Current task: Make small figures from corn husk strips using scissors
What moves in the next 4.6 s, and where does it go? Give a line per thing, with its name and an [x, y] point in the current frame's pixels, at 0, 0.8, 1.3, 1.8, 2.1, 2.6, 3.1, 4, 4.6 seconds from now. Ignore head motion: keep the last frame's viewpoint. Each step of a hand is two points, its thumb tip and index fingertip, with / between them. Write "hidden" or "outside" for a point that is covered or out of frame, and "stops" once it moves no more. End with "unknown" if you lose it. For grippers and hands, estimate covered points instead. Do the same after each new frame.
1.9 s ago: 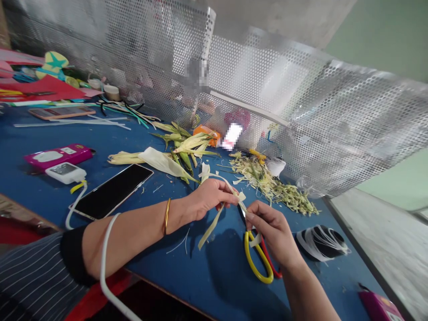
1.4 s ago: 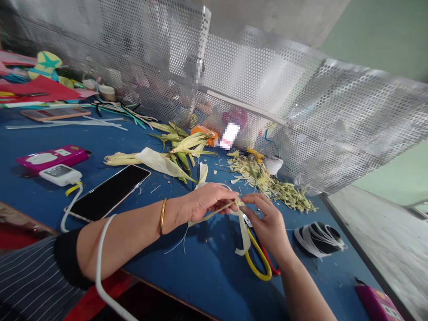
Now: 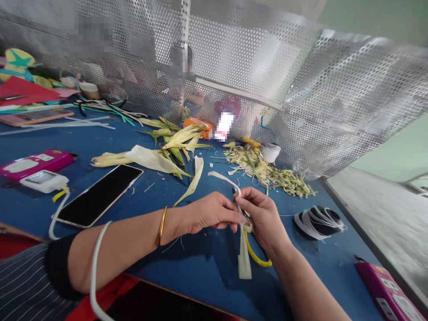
knotted pale corn husk strips: [243, 221] [239, 206] [240, 215] [240, 215] [241, 217] [233, 189] [232, 190] [233, 189] [233, 193]
left hand: [253, 219]/[239, 228] [246, 202]/[238, 210] [247, 214]/[236, 219] [247, 217]/[243, 227] [247, 214]/[244, 223] [241, 192]/[243, 191] [241, 194]/[239, 193] [235, 190]/[233, 194] [239, 188]/[234, 195]
right hand: [235, 197]/[238, 200] [244, 195]/[244, 204] [239, 195]/[236, 204] [238, 198]/[241, 204] [241, 195]/[239, 199] [229, 201]/[226, 208] [230, 205]/[232, 216] [238, 200]/[238, 210] [237, 199]/[236, 208]

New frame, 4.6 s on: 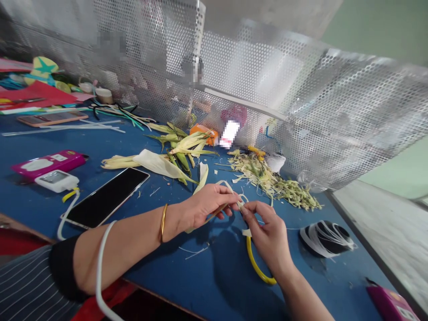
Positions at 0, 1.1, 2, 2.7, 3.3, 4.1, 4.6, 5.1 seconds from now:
knotted pale corn husk strips: [239, 202] [242, 207] [239, 218] [244, 224] [242, 216] [243, 200] [237, 201] [239, 223]
left hand: [246, 197]/[240, 204] [247, 202]/[240, 215] [244, 218]/[241, 224] [250, 234]/[244, 243] [251, 210]/[242, 221] [249, 199]/[245, 205] [242, 196]/[240, 201] [248, 237]/[239, 249]
right hand: [243, 208]/[242, 218] [248, 204]/[244, 209] [246, 206]/[235, 205] [244, 208]/[242, 214] [246, 206]/[247, 218] [272, 199]/[267, 201] [245, 207]/[244, 213] [240, 211]/[238, 212]

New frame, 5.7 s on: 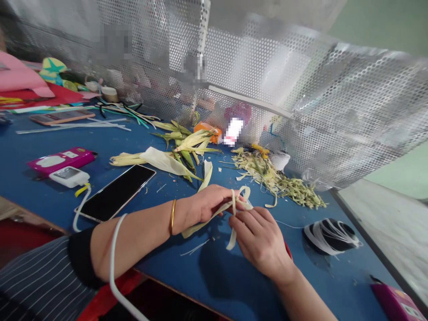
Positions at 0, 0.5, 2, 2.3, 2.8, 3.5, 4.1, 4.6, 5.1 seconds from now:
knotted pale corn husk strips: [237, 201] [234, 198] [247, 200] [247, 200] [240, 191] [253, 212] [252, 205] [247, 197] [248, 200]
left hand: [242, 193]/[244, 202] [241, 190]/[246, 197] [252, 201]/[248, 208] [259, 207]/[252, 208] [245, 193]/[241, 197] [257, 217]/[256, 221] [252, 208]/[252, 212] [243, 200]/[245, 203] [245, 209]/[245, 214]
right hand: [237, 224]/[230, 223] [232, 221]/[221, 213] [250, 198]/[250, 210] [252, 197]/[253, 209] [246, 209]/[238, 204] [252, 207]/[253, 216] [249, 200]/[251, 212] [260, 210]/[252, 203] [271, 198]/[265, 201]

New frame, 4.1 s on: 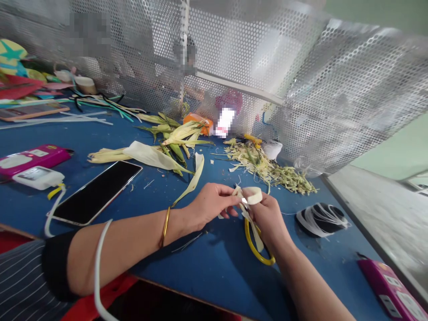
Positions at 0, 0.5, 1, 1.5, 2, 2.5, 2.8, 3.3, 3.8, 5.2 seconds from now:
knotted pale corn husk strips: [243, 196] [238, 188] [239, 191] [237, 189] [235, 189] [236, 189] [236, 191] [236, 190] [237, 192] [244, 209]
left hand: [244, 199]/[244, 203] [235, 191]/[237, 194] [237, 200]/[236, 205] [238, 195]/[238, 200] [237, 195]/[235, 201] [238, 196]/[236, 202] [238, 194]/[236, 200] [235, 195]/[236, 197] [236, 197]/[237, 199] [237, 216]/[237, 225]
right hand: [241, 191]/[243, 203] [251, 200]/[243, 194] [262, 187]/[256, 190] [242, 197]/[238, 208] [258, 187]/[254, 188] [252, 190]/[245, 193] [253, 190]/[248, 208] [245, 199]/[252, 213] [244, 205]/[249, 215] [247, 193]/[248, 202]

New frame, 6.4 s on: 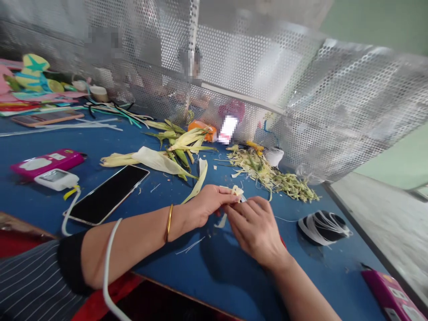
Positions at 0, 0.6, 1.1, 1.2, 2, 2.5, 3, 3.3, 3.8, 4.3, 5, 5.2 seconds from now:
knotted pale corn husk strips: [236, 193] [232, 192] [238, 195] [237, 195] [240, 200] [244, 211] [243, 215] [248, 218] [245, 220] [238, 194] stops
left hand: [245, 198]/[239, 204] [244, 194]/[238, 201] [244, 188]/[239, 201] [242, 184]/[239, 199] [246, 206]/[240, 211] [248, 215]/[244, 219] [252, 227]/[246, 234] [255, 231]/[246, 239] [255, 233]/[254, 243] [246, 198]/[248, 201] [246, 200]/[245, 203] [245, 201]/[246, 204]
right hand: [235, 214]/[225, 209] [229, 230]/[217, 232] [246, 205]/[245, 201] [244, 202]/[244, 206] [248, 195]/[242, 204] [248, 196]/[253, 212] [238, 205]/[240, 211] [245, 199]/[249, 208] [240, 201]/[244, 210] [245, 211]/[234, 204] [239, 217]/[230, 221] [238, 220]/[228, 223]

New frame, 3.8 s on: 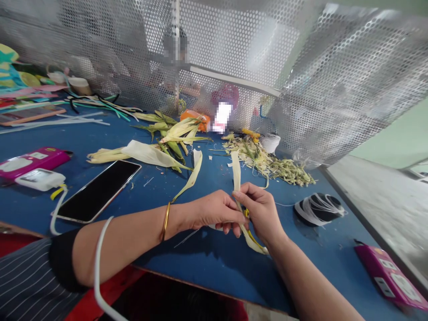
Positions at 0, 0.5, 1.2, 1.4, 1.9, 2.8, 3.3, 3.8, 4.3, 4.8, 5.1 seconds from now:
knotted pale corn husk strips: [239, 208] [231, 183] [231, 186] [231, 186] [231, 182] [237, 181] [236, 182] [241, 190] stops
left hand: [250, 219]/[249, 229] [240, 186]/[242, 189] [240, 188]/[240, 191] [239, 189]/[240, 192] [238, 185]/[235, 188] [241, 177]/[233, 190] [241, 179]/[234, 191] [248, 191]/[240, 201] [247, 181]/[241, 200] [246, 189]/[241, 202] [245, 195]/[243, 205]
right hand: [235, 189]/[239, 198] [240, 198]/[228, 193] [233, 205]/[224, 210] [232, 208]/[222, 212] [237, 190]/[238, 196] [245, 188]/[244, 199] [242, 187]/[238, 195] [245, 185]/[246, 193] [250, 184]/[251, 190] [250, 183]/[251, 190] [242, 184]/[239, 196]

